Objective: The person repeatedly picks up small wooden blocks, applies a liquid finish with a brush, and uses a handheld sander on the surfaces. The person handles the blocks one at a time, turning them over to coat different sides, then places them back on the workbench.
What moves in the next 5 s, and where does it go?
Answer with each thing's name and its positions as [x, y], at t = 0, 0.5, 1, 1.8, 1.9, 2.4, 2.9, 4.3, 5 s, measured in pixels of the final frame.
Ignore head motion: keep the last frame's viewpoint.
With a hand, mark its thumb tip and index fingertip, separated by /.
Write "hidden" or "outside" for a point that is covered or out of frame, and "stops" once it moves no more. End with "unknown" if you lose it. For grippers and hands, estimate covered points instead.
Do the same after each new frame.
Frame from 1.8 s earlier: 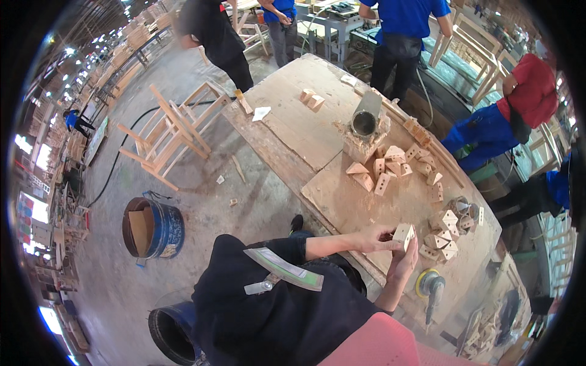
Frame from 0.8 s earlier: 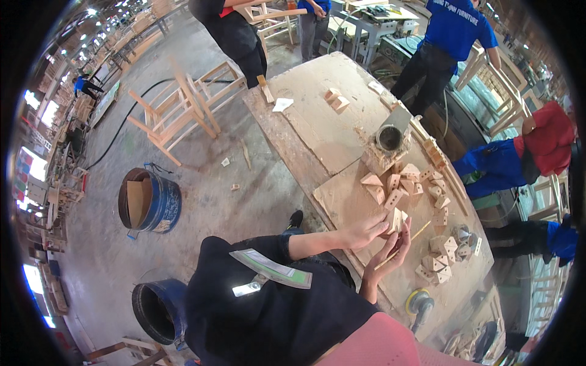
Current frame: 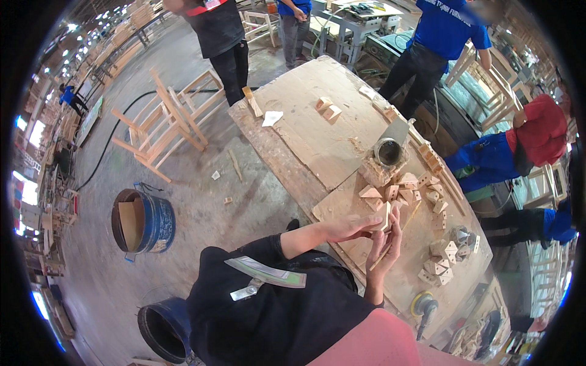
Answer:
pair of drilled wooden corner blocks: [385, 217] [384, 206] [374, 215] [392, 226] [394, 224] [358, 180] [356, 115] [390, 139] [390, 140]
thin wooden applicator brush: [396, 236] [391, 227] [384, 244] [434, 258] [433, 260] [420, 228] [412, 198] [390, 188] [386, 190]
left hand: [380, 220]/[392, 221] [380, 206]/[392, 207] [376, 220]/[385, 214] [388, 227]/[393, 219] [391, 225]/[397, 216] [353, 179]/[364, 175] [355, 114]/[361, 111] [382, 153]/[396, 136] [383, 154]/[397, 137]
right hand: [384, 230]/[395, 215] [380, 219]/[392, 205] [377, 227]/[386, 211] [444, 266]/[440, 244] [443, 268]/[437, 249] [421, 228]/[425, 220] [410, 194]/[411, 191] [386, 179]/[389, 177] [385, 182]/[390, 179]

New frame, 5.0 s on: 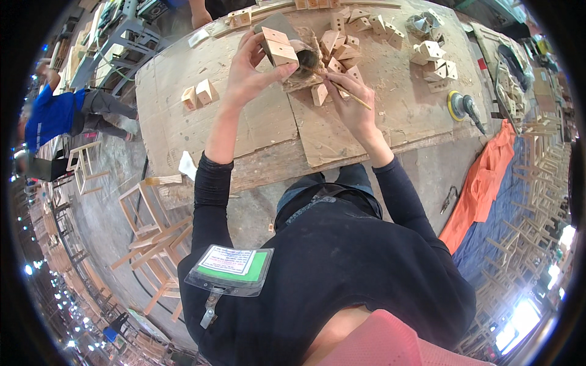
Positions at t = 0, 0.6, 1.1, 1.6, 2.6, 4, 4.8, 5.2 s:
pair of drilled wooden corner blocks: [278, 48] [272, 45] [266, 37] [234, 83] [277, 86] [284, 99] [293, 103] [293, 88]
thin wooden applicator brush: [339, 87] [338, 83] [340, 73] [339, 67] [343, 97] [365, 90] [371, 95] [381, 91]
left hand: [293, 68]/[277, 36] [286, 66]/[271, 35] [274, 49]/[266, 32] [225, 87]/[229, 74] [278, 115]/[276, 71] [241, 88]/[297, 67] [235, 95]/[306, 78] [254, 87]/[290, 64]
right hand: [328, 82]/[328, 75] [334, 80]/[330, 75] [337, 68]/[338, 70] [338, 63]/[336, 63] [333, 95]/[337, 91] [377, 87]/[372, 89] [382, 93]/[380, 92] [394, 84]/[391, 93]

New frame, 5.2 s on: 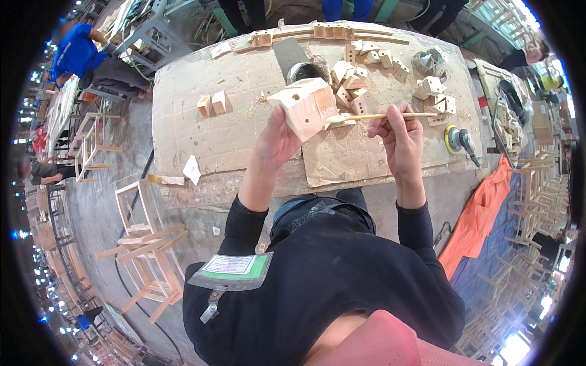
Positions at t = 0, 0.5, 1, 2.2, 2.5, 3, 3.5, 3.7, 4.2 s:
pair of drilled wooden corner blocks: [305, 107] [296, 92] [289, 91] [286, 90] [285, 91] [284, 91] [256, 76] [232, 76] [223, 49]
thin wooden applicator brush: [381, 116] [369, 125] [348, 137] [369, 118] [363, 114] [355, 130] [351, 121] [384, 111] [413, 113]
left hand: [272, 101]/[304, 86] [327, 112]/[278, 75] [323, 108]/[266, 78] [313, 114]/[257, 78] [312, 116]/[256, 82] [308, 115]/[254, 81] [258, 91]/[238, 75] [212, 82]/[240, 67] [213, 53]/[230, 50]
right hand: [392, 110]/[389, 118] [374, 122]/[373, 122] [347, 139]/[354, 135] [375, 116]/[373, 121] [366, 116]/[369, 116] [355, 134]/[362, 131] [346, 128]/[349, 127] [377, 115]/[379, 115] [411, 114]/[411, 116]

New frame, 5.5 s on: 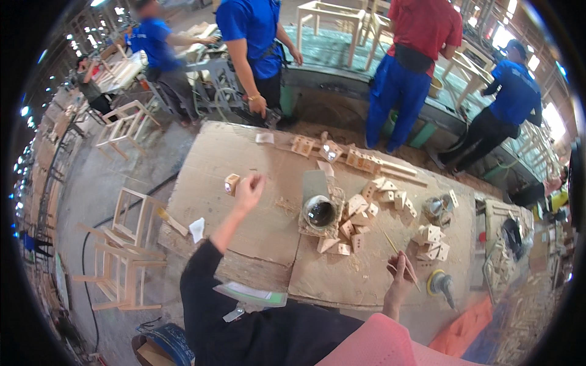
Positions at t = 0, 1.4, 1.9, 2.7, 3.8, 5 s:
thin wooden applicator brush: [401, 258] [401, 285] [453, 286] hidden [414, 284] [412, 295]
triangular drilled wooden block: hidden hidden hidden [454, 246] [396, 266] [397, 273]
left hand: [264, 179]/[262, 179] [289, 250]/[289, 240] [356, 276]/[356, 266] [359, 241]/[353, 228] [374, 287]/[389, 277] [385, 282]/[385, 266]
right hand: [403, 258]/[400, 252] [395, 277]/[389, 276] [451, 278]/[449, 273] [451, 251]/[455, 248] [409, 278]/[402, 266] [408, 291]/[401, 276]

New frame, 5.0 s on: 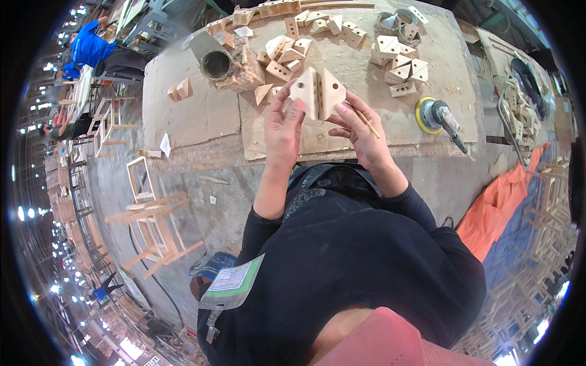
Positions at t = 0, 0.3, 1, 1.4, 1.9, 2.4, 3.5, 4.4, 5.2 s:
thin wooden applicator brush: [361, 117] [371, 121] [352, 111] [312, 111] [330, 104] [344, 106] [317, 84] [284, 95] [274, 101]
triangular drilled wooden block: [305, 92] [310, 95] [291, 110] [249, 119] [281, 110] [295, 129] stops
triangular drilled wooden block: [331, 93] [343, 97] [308, 100] [257, 107] [283, 102] [303, 124] stops
flat wooden stirring stick: [150, 154] [150, 154] [150, 154] [150, 154] [150, 154] [150, 154] [147, 141] [264, 44] [226, 67]
left hand: [296, 101]/[295, 83] [289, 98]/[305, 87] [314, 124]/[293, 93] [277, 120]/[261, 101] [293, 113]/[289, 106] [290, 115]/[284, 111] [151, 132]/[152, 134] [210, 56]/[218, 47] [206, 43]/[213, 35]
right hand: [342, 108]/[336, 94] [359, 108]/[340, 100] [321, 122]/[333, 93] [285, 123]/[292, 104] [304, 112]/[311, 105] [324, 114]/[328, 106] [302, 73]/[300, 75] [258, 90]/[265, 70] [252, 103]/[250, 82]

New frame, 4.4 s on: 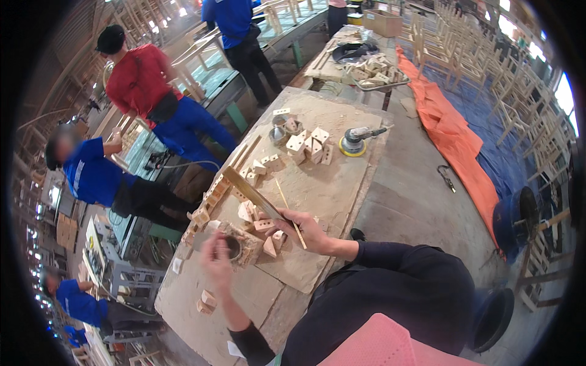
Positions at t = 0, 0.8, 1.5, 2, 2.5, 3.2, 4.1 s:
thin wooden applicator brush: [290, 212] [290, 219] [231, 219] [229, 231] [201, 228] [188, 181] [239, 256]
flat wooden stirring stick: [254, 195] [246, 225] [199, 248] [199, 260] [183, 259] [178, 227] [199, 267]
round glue pot with flat gray base: [229, 247] [225, 250] [187, 250] [176, 250] [167, 242] [148, 243] [166, 238]
left hand: [220, 240]/[219, 231] [203, 241]/[200, 235] [140, 255]/[155, 234] [125, 265]/[137, 238] [116, 256]/[130, 231] [103, 242]/[113, 217] [109, 253]/[123, 222]
right hand: [275, 224]/[266, 212] [280, 234]/[268, 223] [249, 230]/[217, 233] [239, 242]/[219, 242] [219, 243]/[195, 240] [217, 212]/[210, 204] [216, 256]/[229, 284]

